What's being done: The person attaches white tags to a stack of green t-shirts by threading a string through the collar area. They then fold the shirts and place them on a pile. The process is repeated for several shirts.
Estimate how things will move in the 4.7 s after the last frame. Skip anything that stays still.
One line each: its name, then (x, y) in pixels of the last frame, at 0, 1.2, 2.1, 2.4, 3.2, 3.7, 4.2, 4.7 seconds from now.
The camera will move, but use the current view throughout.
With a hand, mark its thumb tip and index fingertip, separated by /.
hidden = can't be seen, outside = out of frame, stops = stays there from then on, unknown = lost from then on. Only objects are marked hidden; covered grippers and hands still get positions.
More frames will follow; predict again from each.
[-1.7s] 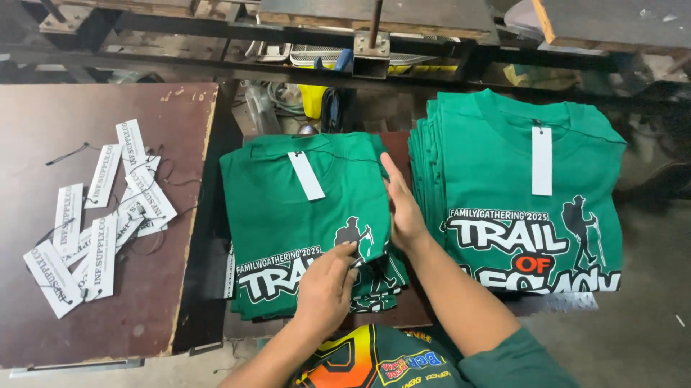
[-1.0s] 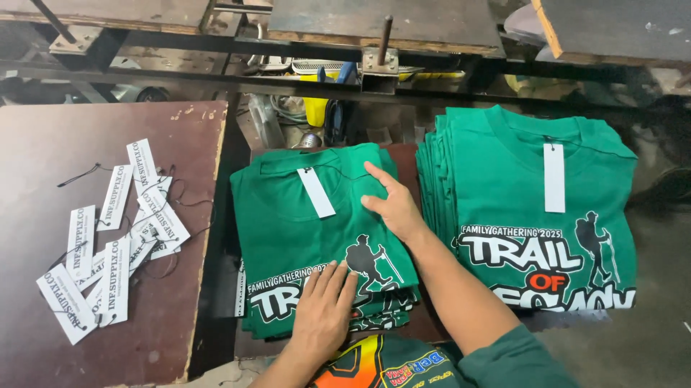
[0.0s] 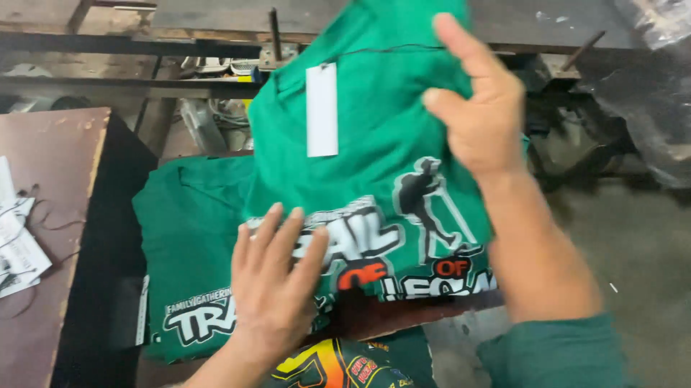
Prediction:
green printed t-shirt with white tag: (367, 178) (450, 192) stops
white hang tag with black string: (19, 248) (19, 248) (19, 248) (29, 253) (75, 245) (118, 185) (197, 211) (184, 206)
left hand: (306, 262)/(323, 235) (148, 187)/(106, 171) outside outside outside outside (173, 210)/(175, 176) (165, 205)/(173, 178)

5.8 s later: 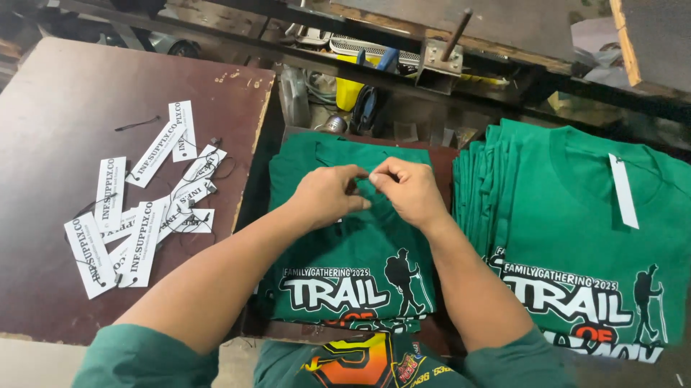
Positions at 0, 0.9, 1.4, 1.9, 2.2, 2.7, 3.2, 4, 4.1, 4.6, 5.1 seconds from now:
left hand: (361, 197)/(363, 183) (331, 151)/(329, 156) (331, 160)/(329, 167) (335, 162)/(331, 167) (334, 163)/(330, 169) (344, 170)/(338, 170) (342, 172)/(337, 172) (340, 157)/(332, 157) (348, 150)/(340, 148) (351, 152)/(344, 155) (349, 153)/(345, 157)
right hand: (377, 175)/(375, 179) (356, 169)/(351, 154) (361, 154)/(366, 147) (371, 149)/(370, 145) (360, 168)/(361, 162) (358, 151)/(364, 155) (362, 170)/(366, 162) (363, 163)/(367, 162) stops

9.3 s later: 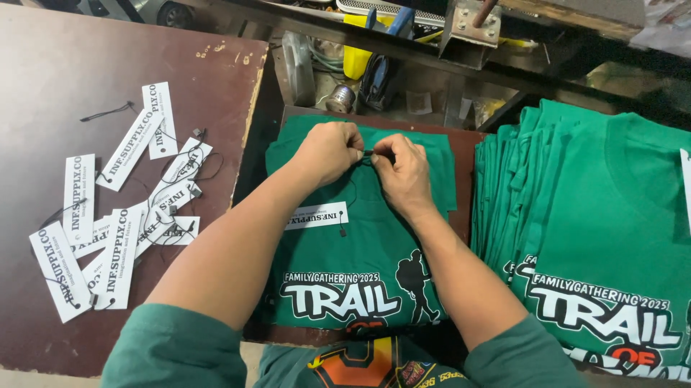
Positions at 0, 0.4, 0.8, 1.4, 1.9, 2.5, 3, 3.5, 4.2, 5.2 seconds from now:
white hang tag with black string: (316, 216) (316, 216) (316, 216) (316, 216) (316, 216) (316, 216) (316, 216) (316, 216) (324, 206) (353, 178)
left hand: (360, 153)/(357, 151) (361, 150)/(357, 153) (361, 142)/(358, 143) (365, 154)/(363, 155) (364, 152)/(359, 156) (363, 150)/(356, 155) (361, 142)/(358, 145) (350, 137)/(348, 138) (352, 137)/(352, 144) (393, 129)/(388, 126)
right hand: (371, 157)/(377, 151) (373, 159)/(381, 154) (372, 158)/(381, 153) (373, 158)/(381, 154) (378, 156)/(380, 151) (372, 153)/(376, 155) (382, 147)/(383, 152) (409, 140)/(402, 147) (457, 139)/(463, 140) (469, 153)/(475, 155)

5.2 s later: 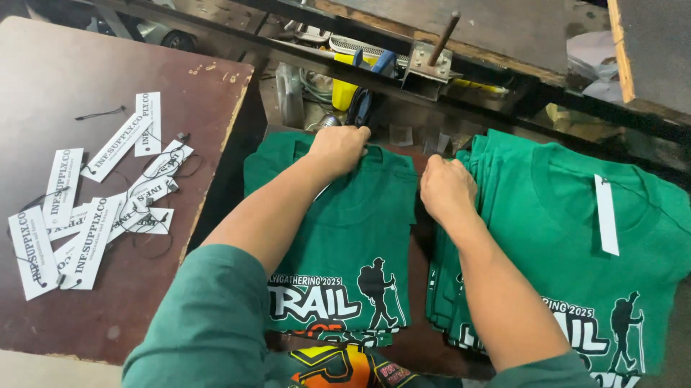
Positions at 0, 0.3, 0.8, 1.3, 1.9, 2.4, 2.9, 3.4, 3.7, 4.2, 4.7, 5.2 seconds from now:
green printed t-shirt: (329, 235) (329, 235) (329, 235) (327, 239) (320, 241) (320, 241) (321, 246) (319, 243) stops
white hang tag with black string: (323, 191) (326, 187) (364, 169) (364, 169) (364, 169) (364, 169) (364, 169) (364, 169) (364, 169) (364, 169) (363, 161) (347, 147)
left hand: (360, 149)/(357, 146) (357, 146)/(346, 144) (318, 142)/(302, 132) (266, 191)/(254, 199) (355, 205)/(338, 173) (381, 332)/(386, 289) (354, 296)/(366, 277) (362, 321)/(369, 300) (361, 332)/(371, 297) (352, 245)/(346, 219) (349, 179)/(339, 166) (337, 165)/(335, 158)
right hand: (428, 174)/(433, 175) (435, 180)/(435, 181) (439, 173)/(443, 170) (398, 200)/(413, 206) (383, 186)/(397, 165) (413, 194)/(417, 182) (445, 251)/(429, 223) (398, 175)/(401, 153) (389, 184)/(399, 158) (381, 185)/(390, 166) (413, 183)/(420, 168) (362, 173)/(365, 166)

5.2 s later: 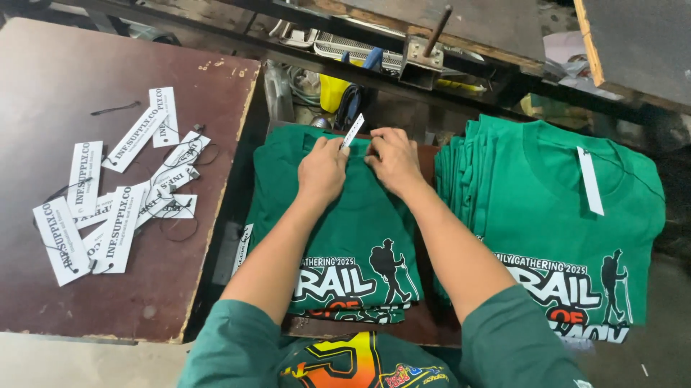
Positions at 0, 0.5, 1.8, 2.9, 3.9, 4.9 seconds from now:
green printed t-shirt: (333, 221) (333, 221) (332, 217) (347, 207) (599, 231) (580, 220)
white hang tag with black string: (353, 131) (364, 157) (358, 156) (365, 140) (633, 164) (634, 160)
left hand: (346, 149)/(342, 143) (357, 160)/(346, 141) (401, 290)/(403, 269) (322, 279)/(347, 258) (573, 189)/(572, 145) (540, 202)/(544, 138)
right hand: (367, 157)/(370, 150) (408, 195)/(413, 200) (409, 199)/(406, 175) (400, 167)/(409, 134) (653, 217)/(679, 188) (606, 191)/(627, 161)

